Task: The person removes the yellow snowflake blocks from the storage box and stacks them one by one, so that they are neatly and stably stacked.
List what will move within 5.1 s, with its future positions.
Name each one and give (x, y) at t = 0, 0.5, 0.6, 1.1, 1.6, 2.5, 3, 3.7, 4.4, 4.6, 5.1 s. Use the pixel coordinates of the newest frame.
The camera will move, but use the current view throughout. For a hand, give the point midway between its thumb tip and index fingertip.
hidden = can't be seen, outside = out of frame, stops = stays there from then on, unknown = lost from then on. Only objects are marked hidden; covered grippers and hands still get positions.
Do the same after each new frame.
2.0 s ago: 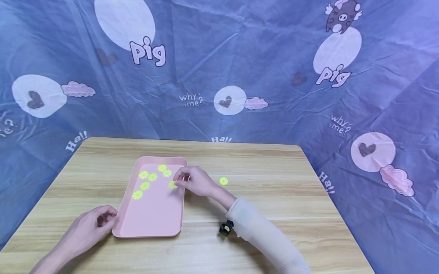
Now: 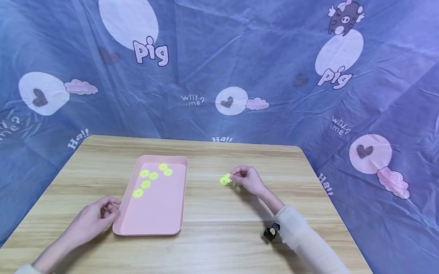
left hand: (121, 211) (122, 210) (122, 210) (121, 211) (121, 211) (123, 210) (124, 211) (124, 211) (123, 208) (122, 209) (122, 202)
right hand: (235, 178) (234, 179) (233, 179) (232, 179) (231, 179) (217, 173) (191, 172) (172, 170) (168, 170) (167, 171) (162, 174)

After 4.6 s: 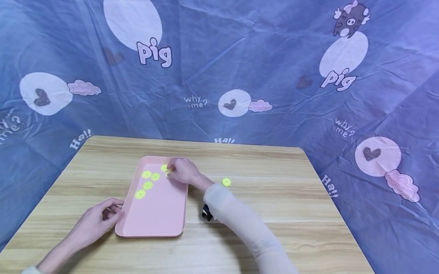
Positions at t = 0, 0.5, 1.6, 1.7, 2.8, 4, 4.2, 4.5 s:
yellow snowflake block: (169, 174) (163, 177) (163, 180) (163, 180) (159, 180) (170, 176) (174, 176) (184, 177)
right hand: (169, 173) (164, 176) (164, 183) (164, 183) (162, 179) (175, 175) (180, 176) (190, 177)

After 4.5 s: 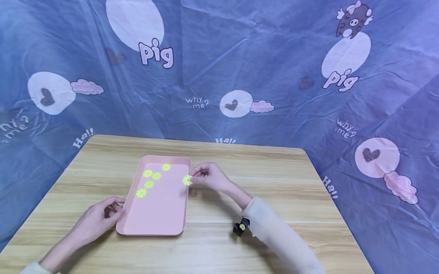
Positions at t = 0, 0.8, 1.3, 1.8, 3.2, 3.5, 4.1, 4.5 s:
yellow snowflake block: (187, 180) (219, 177) (226, 177) (227, 180) (231, 186) stops
left hand: (127, 210) (127, 208) (127, 208) (127, 208) (129, 222) stops
right hand: (193, 180) (225, 177) (233, 178) (234, 180) (233, 179) (221, 174) (193, 172) (180, 171)

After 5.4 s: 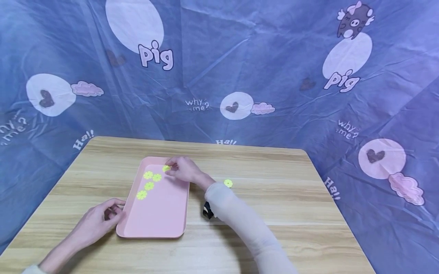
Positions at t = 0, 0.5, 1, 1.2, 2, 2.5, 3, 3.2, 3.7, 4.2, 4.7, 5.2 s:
yellow snowflake block: (167, 168) (166, 171) (166, 178) (165, 178) (165, 176) (165, 177) (165, 179) (166, 179) (168, 179) (175, 179) (185, 176) (202, 175)
right hand: (168, 171) (167, 173) (167, 178) (167, 179) (167, 179) (168, 179) (169, 178) (169, 178) (172, 179) (179, 179) (190, 176) (207, 175)

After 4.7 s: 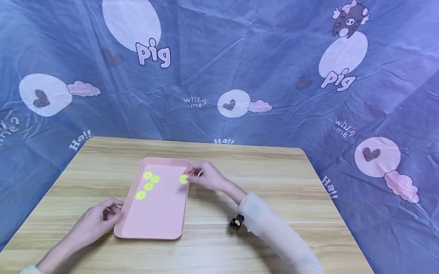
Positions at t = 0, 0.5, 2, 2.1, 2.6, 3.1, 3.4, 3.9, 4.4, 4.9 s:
yellow snowflake block: (184, 179) (201, 177) (226, 181) stops
right hand: (189, 179) (206, 177) (233, 181) (233, 182) (234, 182) (233, 183) (233, 183) (233, 179) (217, 171) (192, 175)

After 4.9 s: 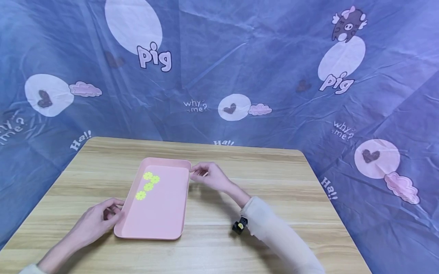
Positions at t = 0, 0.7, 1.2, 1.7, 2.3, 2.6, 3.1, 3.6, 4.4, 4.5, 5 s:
yellow snowflake block: (155, 179) (155, 179) (155, 179) (156, 183) (156, 183) (156, 183) (157, 183) (158, 184) (164, 188) (165, 188) (172, 185)
right hand: (193, 176) (166, 180) (160, 181) (158, 183) (157, 184) (157, 185) (159, 184) (161, 184) (167, 186) (168, 186) (177, 184)

